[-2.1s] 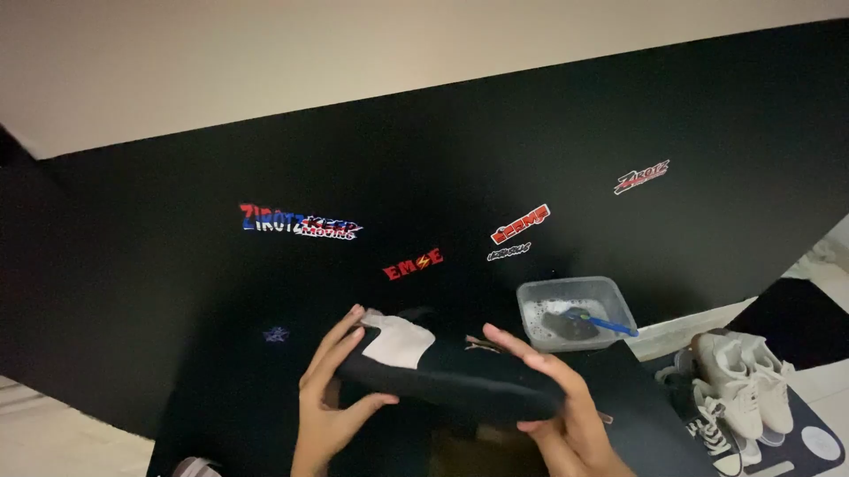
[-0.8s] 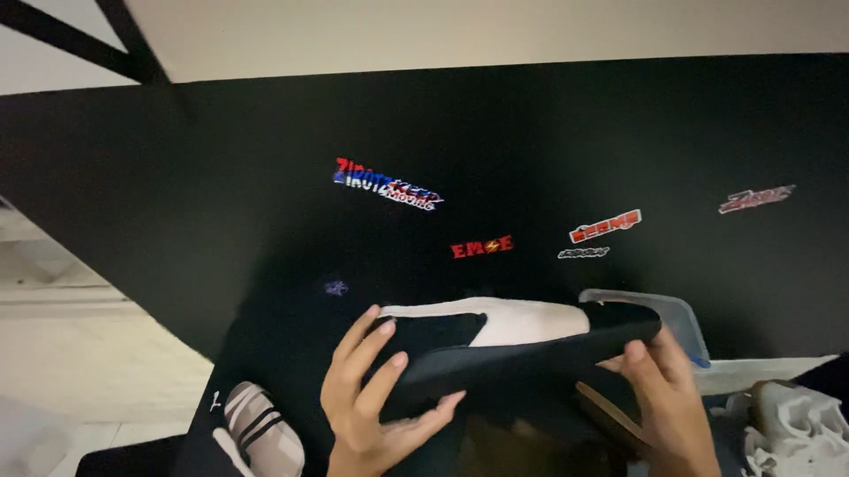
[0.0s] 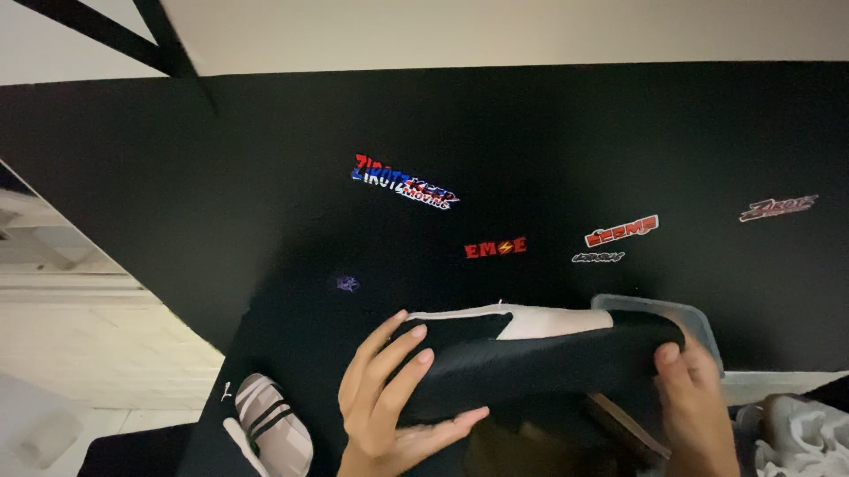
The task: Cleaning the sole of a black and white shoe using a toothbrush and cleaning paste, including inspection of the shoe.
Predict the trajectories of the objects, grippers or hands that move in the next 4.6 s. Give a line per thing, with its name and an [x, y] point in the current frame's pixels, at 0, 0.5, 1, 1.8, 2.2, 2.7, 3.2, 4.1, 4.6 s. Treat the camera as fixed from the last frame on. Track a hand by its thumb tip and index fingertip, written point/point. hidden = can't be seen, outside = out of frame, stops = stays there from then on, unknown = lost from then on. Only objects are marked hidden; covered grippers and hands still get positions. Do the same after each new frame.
black and white shoe: [531, 358] [539, 360] [551, 352] [519, 352] [508, 385] [502, 425] [498, 424] [510, 452] [506, 439]
blue toothbrush: [688, 358] [688, 358] [688, 358] [688, 358] [688, 358] [688, 358] [688, 358] [667, 344] [687, 339]
left hand: [486, 410]/[429, 351] [498, 422]/[434, 350] [494, 427]/[435, 344] [486, 416]/[432, 331] [504, 437]/[462, 346] [531, 455]/[508, 367] [527, 465]/[513, 365] outside/[531, 403] [537, 473]/[516, 389]
right hand: [676, 349]/[645, 348] [689, 340]/[669, 357] [710, 324]/[687, 350] [632, 312]/[639, 331] [599, 341]/[584, 350] [553, 468]/[539, 418] [659, 404]/[645, 368] [678, 351]/[689, 348] [722, 368]/[717, 369]

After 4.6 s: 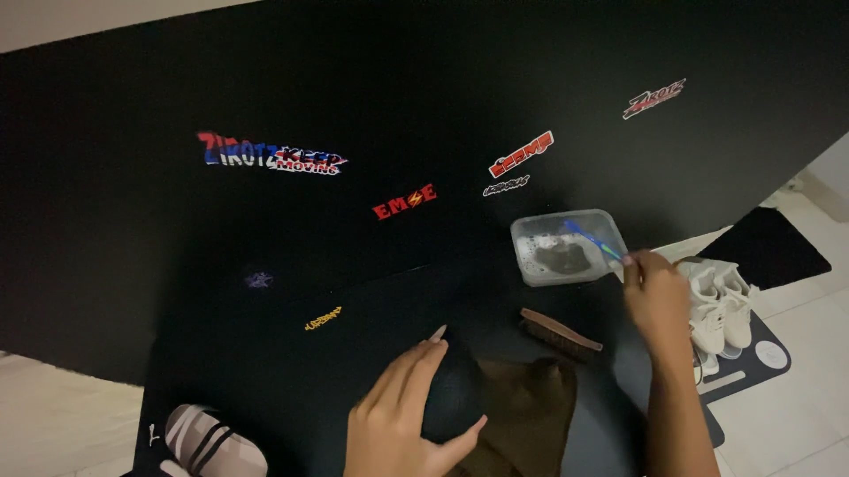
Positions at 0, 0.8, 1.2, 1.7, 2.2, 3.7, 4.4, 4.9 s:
black and white shoe: [448, 395] [453, 404] [461, 400] [461, 393] [471, 393] [480, 377] [488, 375] [497, 384]
blue toothbrush: [597, 244] [597, 259] [598, 259] [598, 257] [615, 249] [542, 330] [528, 352] [536, 337]
left hand: [484, 415]/[447, 344] [478, 446]/[461, 353] [488, 437]/[466, 346] [494, 427]/[458, 337] [503, 437]/[476, 345] [520, 407]/[463, 323] [530, 410]/[475, 328] [542, 419]/[487, 338]
right hand: [629, 261]/[625, 262] [634, 280]/[625, 272] [634, 280]/[626, 273] [624, 275]/[615, 286] [647, 270]/[640, 268] [552, 272]/[569, 301] [544, 295]/[554, 318] [547, 283]/[567, 308]

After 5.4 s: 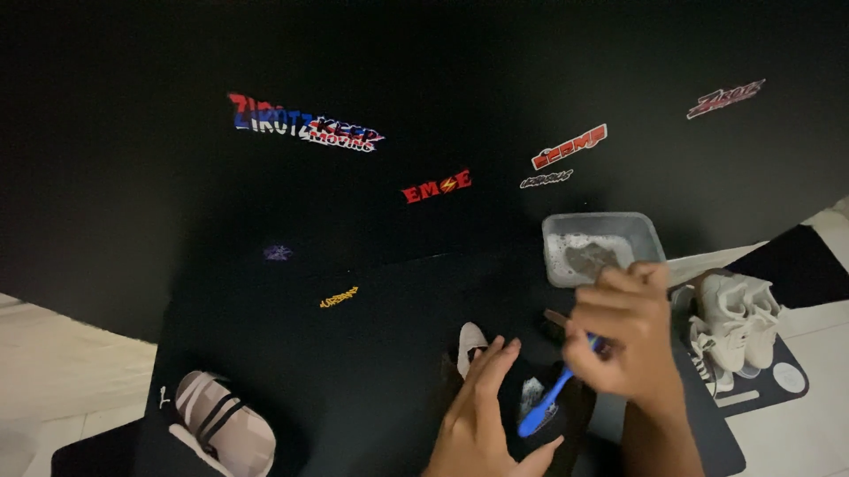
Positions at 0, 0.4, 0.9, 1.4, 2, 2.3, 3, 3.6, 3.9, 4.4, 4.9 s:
black and white shoe: [520, 395] [512, 392] [503, 385] [505, 382] [495, 374] [496, 374] [513, 390] [523, 396] [524, 400] [520, 397] [511, 392]
blue toothbrush: [560, 384] [577, 364] [560, 385] [574, 364] [566, 364] [569, 363] [572, 388] [567, 383] [568, 359] [569, 364] [563, 390]
left hand: [561, 435]/[511, 346] [549, 434]/[501, 335] [535, 421]/[484, 326] [544, 428]/[488, 330] [531, 416]/[474, 314] [530, 410]/[473, 312] [542, 433]/[494, 333] [552, 442]/[511, 343] [556, 445]/[519, 348] [550, 436]/[514, 346] [540, 439]/[503, 336]
right hand: [576, 324]/[586, 350] [597, 301]/[612, 329] [584, 315]/[593, 337] [607, 293]/[624, 325] [593, 295]/[597, 317] [601, 295]/[600, 317] [597, 315]/[614, 341] [591, 321]/[594, 338] [583, 303]/[593, 325] [575, 299]/[593, 328] [574, 321]/[588, 344]

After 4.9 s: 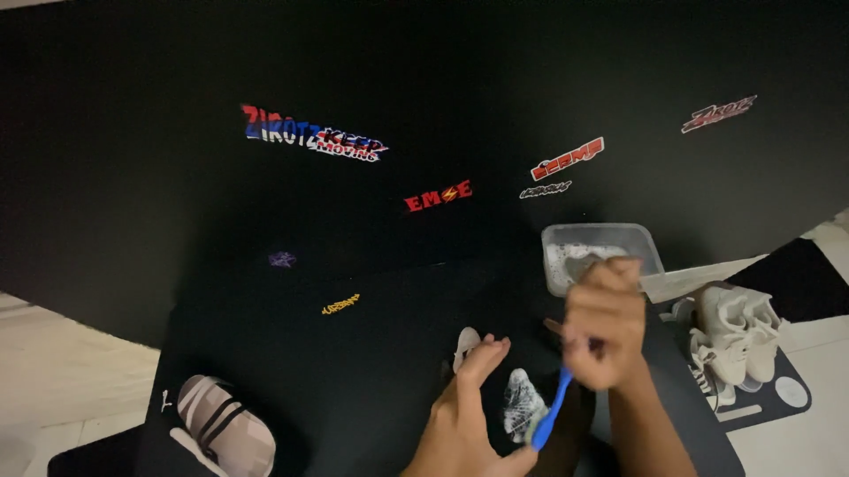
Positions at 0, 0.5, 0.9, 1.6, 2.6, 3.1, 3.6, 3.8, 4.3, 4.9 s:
black and white shoe: [508, 397] [503, 390] [505, 395] [511, 398] [509, 398] [502, 395] [484, 381] [463, 364] [401, 358] [436, 371]
blue toothbrush: hidden hidden [573, 382] hidden hidden [624, 262] [621, 285] [600, 296] stops
brown cloth: [568, 437] [568, 437] [568, 437] [568, 437] [568, 437] [568, 437] [568, 437] [568, 437] [568, 437] [529, 398]
left hand: [536, 444]/[501, 342] [532, 432]/[487, 332] [533, 440]/[494, 338] [540, 447]/[505, 344] [539, 450]/[504, 342] [532, 444]/[495, 341] [510, 421]/[478, 344] [490, 388]/[453, 320] [437, 376]/[349, 305] [472, 396]/[417, 321]
right hand: [569, 327]/[584, 350] [588, 304]/[600, 327] [570, 320]/[586, 345] [579, 320]/[587, 340] [584, 307]/[599, 333] [675, 229]/[684, 250] [642, 282]/[661, 269] [583, 354]/[618, 369] [568, 385]/[560, 388] [601, 331]/[594, 329]

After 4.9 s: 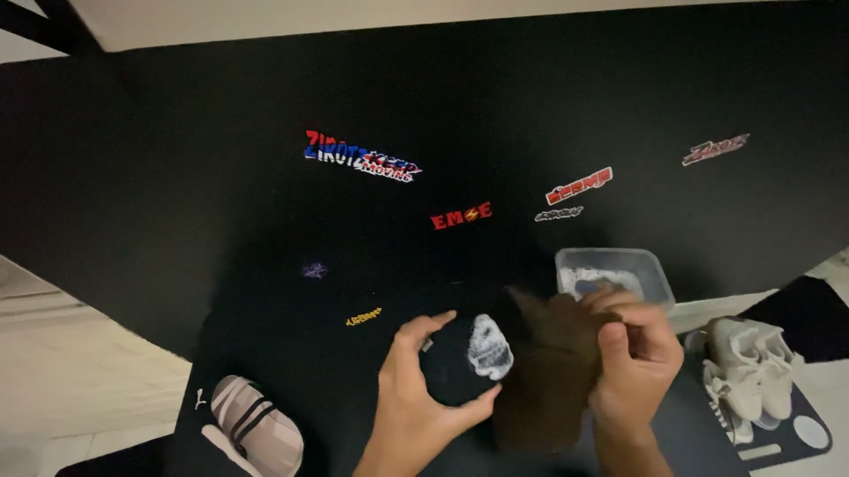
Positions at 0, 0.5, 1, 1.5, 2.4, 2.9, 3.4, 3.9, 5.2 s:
black and white shoe: [462, 363] [426, 355] [427, 355] [442, 356] [451, 366] [462, 368] [464, 372] [462, 404] [450, 401]
brown cloth: [550, 368] [524, 382] [534, 348] [521, 366] [485, 344] [492, 363] [513, 371] [518, 379] [507, 387]
left hand: [493, 388]/[445, 317] [465, 378]/[391, 314] [464, 377]/[392, 316] [476, 375]/[417, 329] [492, 387]/[448, 351] [506, 394]/[468, 374] [494, 404]/[465, 324] [451, 476]/[440, 379] outside/[416, 395]
right hand: [611, 326]/[605, 329] [526, 322]/[546, 341] [596, 312]/[579, 294] [565, 339]/[544, 308] [502, 379]/[477, 357] [502, 377]/[499, 372] [531, 344]/[527, 354] [544, 375]/[527, 377] [533, 393]/[509, 403]

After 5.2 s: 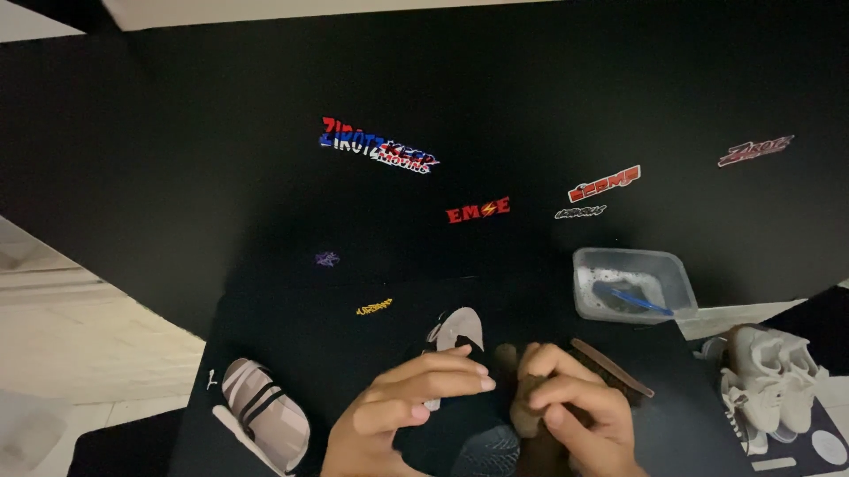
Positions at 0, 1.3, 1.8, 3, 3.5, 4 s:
black and white shoe: [464, 413] [463, 420] [457, 420] [469, 396] [463, 373] [460, 370]
brown cloth: [531, 411] [519, 415] [522, 417] [516, 427] [533, 419] [532, 415]
left hand: outside/[429, 407] [479, 475]/[492, 387] [454, 472]/[435, 369] [498, 443]/[474, 391] [430, 411]/[463, 342] [411, 417]/[452, 343]
right hand: [551, 405]/[524, 413] [515, 422]/[491, 423] [538, 447]/[513, 443] [508, 443]/[502, 451] [550, 392]/[537, 399] [539, 385]/[527, 395]

